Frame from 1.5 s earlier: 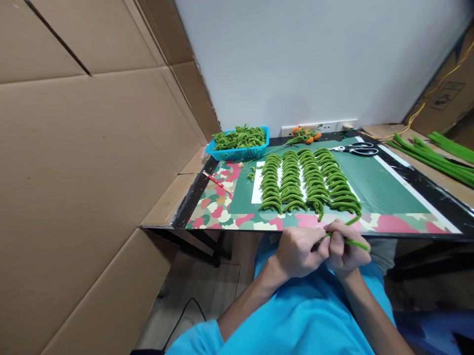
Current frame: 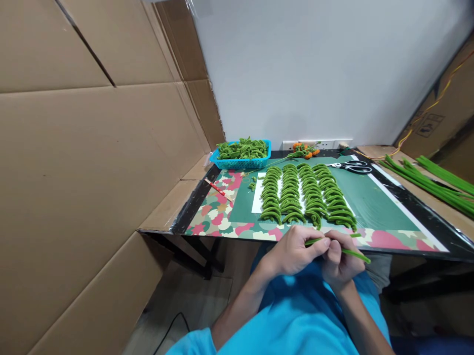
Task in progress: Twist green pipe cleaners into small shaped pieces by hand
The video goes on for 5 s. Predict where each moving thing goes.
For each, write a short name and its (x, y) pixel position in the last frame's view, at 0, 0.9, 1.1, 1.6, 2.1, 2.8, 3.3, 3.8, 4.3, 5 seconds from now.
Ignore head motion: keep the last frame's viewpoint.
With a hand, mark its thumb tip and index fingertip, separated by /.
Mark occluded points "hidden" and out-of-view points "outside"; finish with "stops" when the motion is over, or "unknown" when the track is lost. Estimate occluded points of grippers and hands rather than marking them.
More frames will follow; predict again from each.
green pipe cleaner: (338, 246) (339, 249) (339, 250) (341, 254) (341, 254) (341, 257) (341, 258) (341, 260) (326, 267) (337, 233)
left hand: (336, 244)/(315, 255) (338, 245)/(314, 257) (339, 247)/(314, 257) (334, 250)/(312, 260) (332, 250)/(314, 265) (332, 254)/(320, 267) (331, 254)/(320, 268) (329, 257)/(321, 269) (325, 273)/(312, 286) (332, 233)/(318, 251)
right hand: (330, 241)/(322, 236) (332, 243)/(324, 237) (331, 243)/(325, 236) (332, 246)/(325, 240) (331, 248)/(324, 241) (331, 249)/(322, 244) (331, 250)/(322, 244) (330, 252)/(322, 245) (327, 249)/(317, 243) (343, 217)/(343, 242)

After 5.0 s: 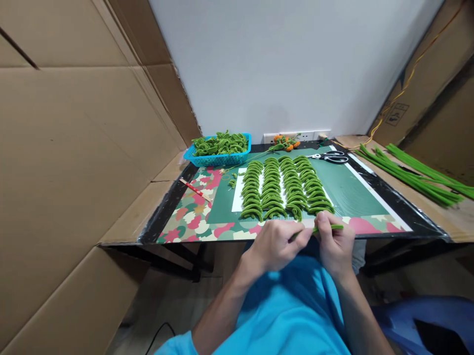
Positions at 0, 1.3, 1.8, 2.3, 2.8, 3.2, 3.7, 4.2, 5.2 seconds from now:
left hand: (311, 230)/(299, 248) (291, 202)/(295, 222) (296, 208)/(297, 226) (298, 213)/(298, 229) (301, 215)/(298, 232) (303, 218)/(299, 233) (302, 219)/(299, 234) (305, 222)/(301, 238) (306, 223)/(301, 238)
right hand: (321, 213)/(323, 237) (319, 207)/(321, 220) (318, 211)/(321, 226) (317, 211)/(321, 227) (317, 214)/(319, 228) (316, 213)/(318, 229) stops

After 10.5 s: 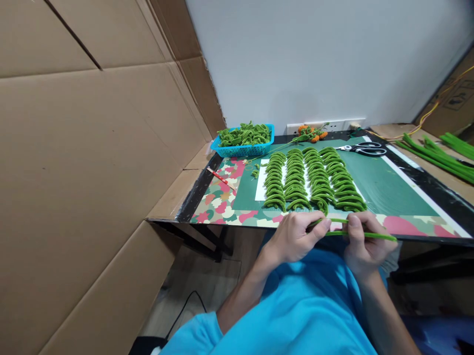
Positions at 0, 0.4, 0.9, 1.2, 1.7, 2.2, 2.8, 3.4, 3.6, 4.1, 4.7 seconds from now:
right hand: (350, 217)/(344, 227) (350, 217)/(344, 228) (353, 219)/(345, 227) (353, 220)/(344, 228) (352, 221)/(344, 229) (352, 222)/(344, 229) (351, 223)/(345, 229) (352, 223)/(345, 230) stops

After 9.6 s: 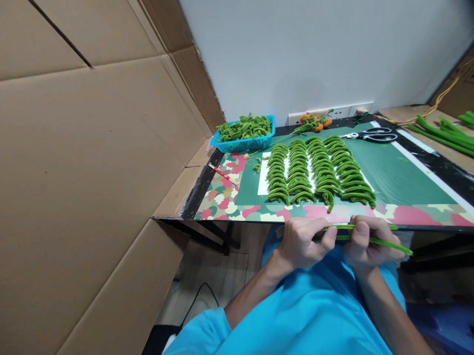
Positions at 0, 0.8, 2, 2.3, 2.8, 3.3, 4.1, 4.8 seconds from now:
green pipe cleaner: (350, 237) (351, 236) (349, 237) (349, 236) (349, 236) (356, 227) (350, 214) (349, 216)
left hand: (337, 230)/(331, 238) (337, 230)/(332, 237) (336, 234)/(331, 240) (336, 234)/(331, 239) (334, 234)/(332, 240) (346, 227)/(335, 238) (346, 199)/(334, 217) (346, 202)/(327, 223)
right hand: (355, 222)/(348, 224) (356, 221)/(349, 224) (354, 225)/(347, 227) (354, 225)/(348, 227) (353, 226)/(347, 227) (360, 208)/(351, 219) (352, 196)/(359, 220) (351, 196)/(357, 222)

